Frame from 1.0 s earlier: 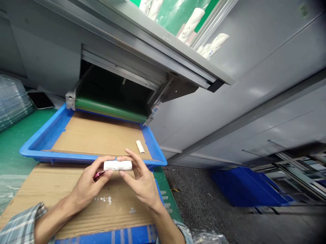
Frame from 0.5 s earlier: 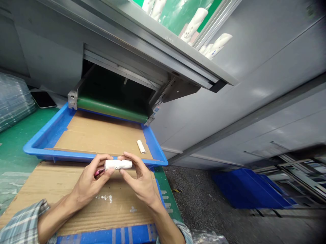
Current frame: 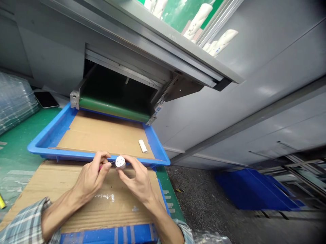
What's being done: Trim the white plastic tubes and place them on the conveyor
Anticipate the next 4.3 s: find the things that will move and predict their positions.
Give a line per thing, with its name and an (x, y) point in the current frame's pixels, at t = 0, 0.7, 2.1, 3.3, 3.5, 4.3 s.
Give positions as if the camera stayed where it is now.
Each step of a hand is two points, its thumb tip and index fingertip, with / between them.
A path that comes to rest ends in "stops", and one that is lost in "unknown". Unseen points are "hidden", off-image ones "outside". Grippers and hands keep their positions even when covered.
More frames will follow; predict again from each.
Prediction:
white plastic tube: (120, 163) (120, 169) (118, 171) (117, 169) (118, 170) (120, 173)
pink-handled trimming knife: (103, 166) (102, 167) (94, 173) (94, 171) (93, 171) (96, 173)
left hand: (108, 162)/(109, 159) (119, 175)/(109, 169) (118, 175)/(108, 174) (117, 173)/(108, 173) (118, 174)/(107, 173) (119, 175)/(109, 175)
right hand: (119, 169)/(119, 158) (122, 176)/(117, 159) (122, 177)/(113, 165) (121, 173)/(116, 164) (121, 174)/(117, 163) (121, 173)/(120, 167)

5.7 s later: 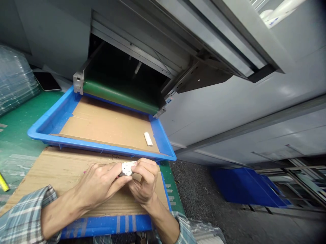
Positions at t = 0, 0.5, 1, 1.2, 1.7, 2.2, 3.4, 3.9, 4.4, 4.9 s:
white plastic tube: (128, 168) (125, 165) (131, 161) (131, 161) (130, 160) (129, 160) (135, 158) (127, 162) (125, 163) (127, 161)
pink-handled trimming knife: (105, 172) (112, 173) (113, 164) (114, 165) (114, 163) (113, 163) (112, 156) (105, 161) (101, 163) (104, 165)
left hand: (126, 175)/(119, 177) (124, 171)/(117, 175) (118, 164)/(128, 150) (117, 163)/(129, 152) (118, 162)/(128, 153) (116, 162)/(127, 153) (114, 156)/(114, 159) (127, 171)/(114, 167) (127, 169)/(112, 167) (125, 168)/(116, 170)
right hand: (130, 170)/(132, 166) (123, 170)/(124, 156) (130, 167)/(133, 156) (132, 166)/(132, 155) (133, 164)/(131, 154) (132, 165)/(130, 154) (131, 167)/(133, 153) (127, 167)/(128, 156) (128, 166)/(126, 158) (126, 166)/(129, 153)

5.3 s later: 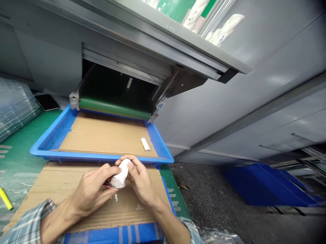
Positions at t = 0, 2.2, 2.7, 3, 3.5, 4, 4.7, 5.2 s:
white plastic tube: (129, 83) (129, 83) (104, 77) (98, 119) (124, 156) (123, 161) (124, 163) (127, 168)
pink-handled trimming knife: (107, 183) hidden hidden hidden (96, 159) (96, 169) (96, 170) (99, 175)
right hand: (128, 162)/(121, 161) (137, 95)/(139, 91) (105, 84)/(105, 76) (104, 128)/(97, 119) (127, 166)/(127, 151) (127, 171)/(126, 154) (137, 168)/(129, 154) (143, 170)/(132, 163)

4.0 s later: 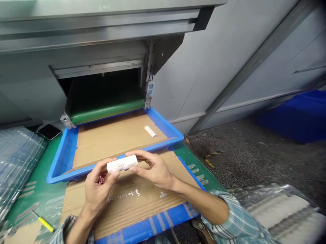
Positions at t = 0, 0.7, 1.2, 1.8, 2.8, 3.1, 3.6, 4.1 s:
white plastic tube: (122, 164) (123, 165) (127, 169) (129, 168) (130, 160) (128, 165) stops
pink-handled trimming knife: (101, 180) (102, 180) (105, 184) (106, 185) (109, 169) (104, 179) stops
left hand: (118, 169)/(114, 162) (118, 171)/(115, 162) (120, 178)/(121, 166) (122, 178)/(123, 166) (112, 169)/(115, 162) (125, 175)/(119, 161) stops
right hand: (129, 171)/(126, 155) (136, 166)/(126, 155) (140, 166)/(130, 163) (144, 156)/(131, 163) (135, 165)/(130, 154) (135, 169)/(128, 159) (135, 170)/(127, 160) (136, 172)/(128, 162)

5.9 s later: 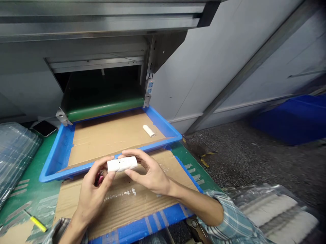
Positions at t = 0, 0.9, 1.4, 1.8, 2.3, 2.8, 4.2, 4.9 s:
white plastic tube: (122, 164) (124, 166) (121, 172) (121, 172) (122, 171) (121, 170) (118, 177) (118, 174)
pink-handled trimming knife: (101, 178) (108, 173) (99, 180) (99, 182) (99, 181) (102, 181) (96, 180) (96, 182)
left hand: (112, 169)/(112, 159) (110, 172)/(115, 174) (122, 178)/(113, 173) (120, 178)/(112, 177) (121, 177)/(113, 175) (120, 177)/(114, 180) (120, 182)/(106, 185) (117, 179)/(108, 185)
right hand: (126, 172)/(122, 153) (128, 171)/(119, 161) (122, 177)/(117, 167) (123, 175)/(118, 166) (125, 172)/(120, 164) (125, 171)/(121, 164) (125, 179)/(111, 170) (124, 176)/(114, 167)

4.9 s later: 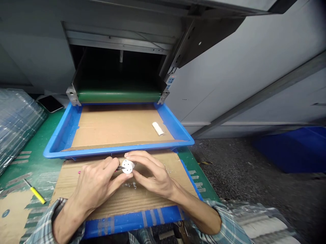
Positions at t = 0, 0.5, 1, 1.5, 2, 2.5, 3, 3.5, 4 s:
white plastic tube: (128, 166) (130, 165) (130, 164) (130, 167) (135, 167) (134, 164) stops
pink-handled trimming knife: (103, 169) (106, 171) (118, 172) (116, 172) (115, 164) (117, 167) stops
left hand: (128, 171)/(115, 175) (128, 172)/(118, 176) (127, 172)/(123, 172) (128, 172)/(125, 161) (116, 165)/(125, 153) (121, 168)/(131, 156) stops
right hand: (133, 169)/(126, 158) (133, 167)/(133, 160) (133, 168)/(133, 158) (131, 174)/(128, 156) (134, 171)/(133, 158) (137, 165)/(132, 155) stops

